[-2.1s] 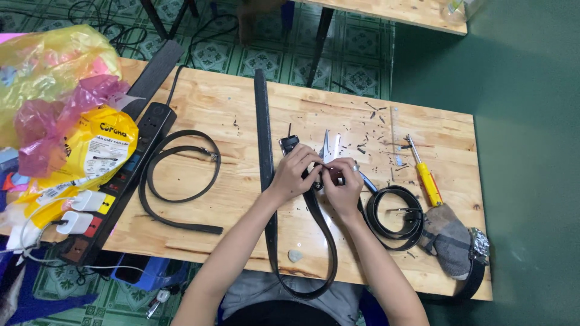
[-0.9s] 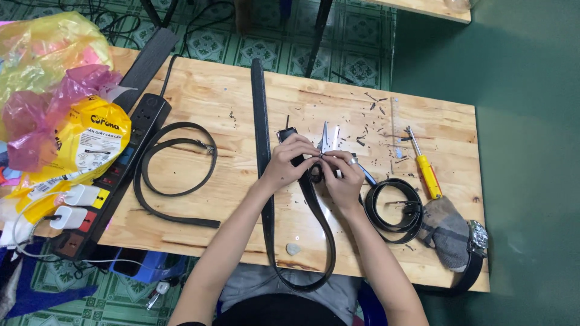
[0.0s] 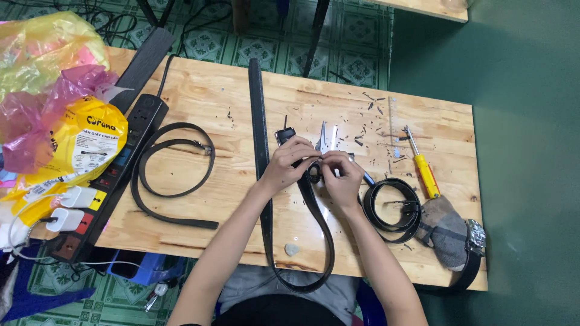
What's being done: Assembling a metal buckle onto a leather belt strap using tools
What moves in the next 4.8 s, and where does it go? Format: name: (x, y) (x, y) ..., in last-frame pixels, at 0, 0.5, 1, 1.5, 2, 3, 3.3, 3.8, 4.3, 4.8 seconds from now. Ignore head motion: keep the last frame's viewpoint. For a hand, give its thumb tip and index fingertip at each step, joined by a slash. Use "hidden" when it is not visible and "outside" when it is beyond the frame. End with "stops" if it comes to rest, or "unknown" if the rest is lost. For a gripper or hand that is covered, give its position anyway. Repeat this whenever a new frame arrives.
left hand: (317, 155)/(321, 155) (316, 157)/(323, 149) (315, 156)/(316, 143) (318, 156)/(319, 151) (317, 154)/(319, 152) (317, 155)/(318, 152) (317, 154)/(321, 156) (322, 160)/(323, 154) (319, 158)/(319, 151) (319, 156)/(318, 150)
right hand: (322, 159)/(322, 162) (320, 159)/(325, 166) (319, 160)/(327, 162) (324, 159)/(330, 165) (322, 158)/(331, 165) (322, 159)/(327, 155) (325, 159)/(331, 155) (327, 158)/(329, 152) (323, 162)/(326, 147) (324, 158)/(320, 149)

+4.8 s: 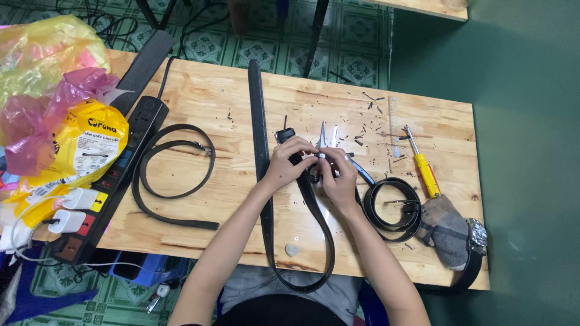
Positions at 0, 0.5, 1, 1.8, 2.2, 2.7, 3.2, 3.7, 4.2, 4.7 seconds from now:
left hand: (319, 156)/(318, 150) (318, 153)/(317, 151) (319, 156)/(320, 152) (317, 155)/(319, 151) (316, 154)/(319, 153) (319, 158)/(319, 149) (316, 156)/(318, 149) (314, 160)/(314, 142) (314, 158)/(313, 139) (318, 160)/(319, 142)
right hand: (323, 158)/(320, 149) (318, 159)/(321, 148) (322, 157)/(320, 152) (324, 157)/(320, 147) (323, 158)/(326, 150) (325, 158)/(323, 157) (321, 159)/(321, 157) (321, 161)/(322, 160) (319, 162)/(321, 157) (325, 160)/(326, 160)

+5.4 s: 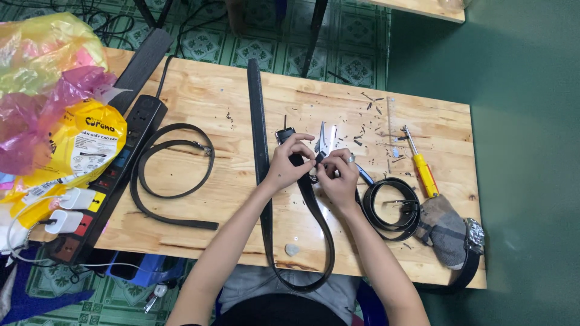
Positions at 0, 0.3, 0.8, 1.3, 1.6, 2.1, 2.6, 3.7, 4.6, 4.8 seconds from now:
right hand: (321, 162)/(322, 164) (321, 163)/(324, 162) (323, 162)/(323, 163) (319, 160)/(321, 157) (324, 157)/(323, 158) (323, 158)/(326, 160) (325, 162)/(326, 160) (324, 160)/(325, 159) (327, 159)/(325, 158) (327, 158)/(329, 153)

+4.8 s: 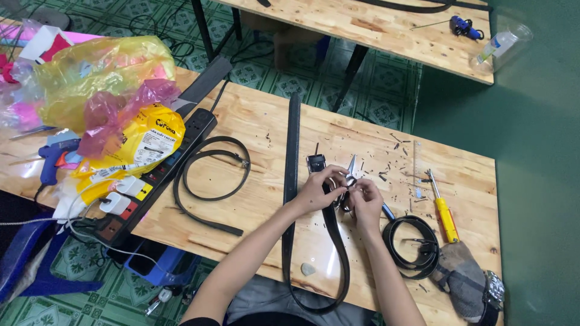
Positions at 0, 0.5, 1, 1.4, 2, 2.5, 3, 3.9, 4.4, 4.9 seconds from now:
small black leather keeper loop: (351, 182) (345, 182) (347, 182) (346, 180) (349, 180) (346, 182) (342, 176) (231, 164) stops
left hand: (346, 189)/(348, 173) (342, 182)/(345, 168) (340, 182)/(346, 169) (341, 182)/(345, 165) (345, 182)/(348, 178) (346, 182)/(345, 176) (342, 179)/(342, 167) (218, 190)/(215, 174) (246, 225)/(253, 220) (307, 244)/(312, 228)
right hand: (353, 189)/(356, 184) (343, 188)/(348, 180) (344, 188)/(351, 182) (345, 187)/(350, 179) (350, 184)/(350, 175) (346, 187)/(347, 178) (349, 189)/(352, 175) (337, 190)/(332, 186) (339, 191)/(334, 187) (363, 250)/(360, 242)

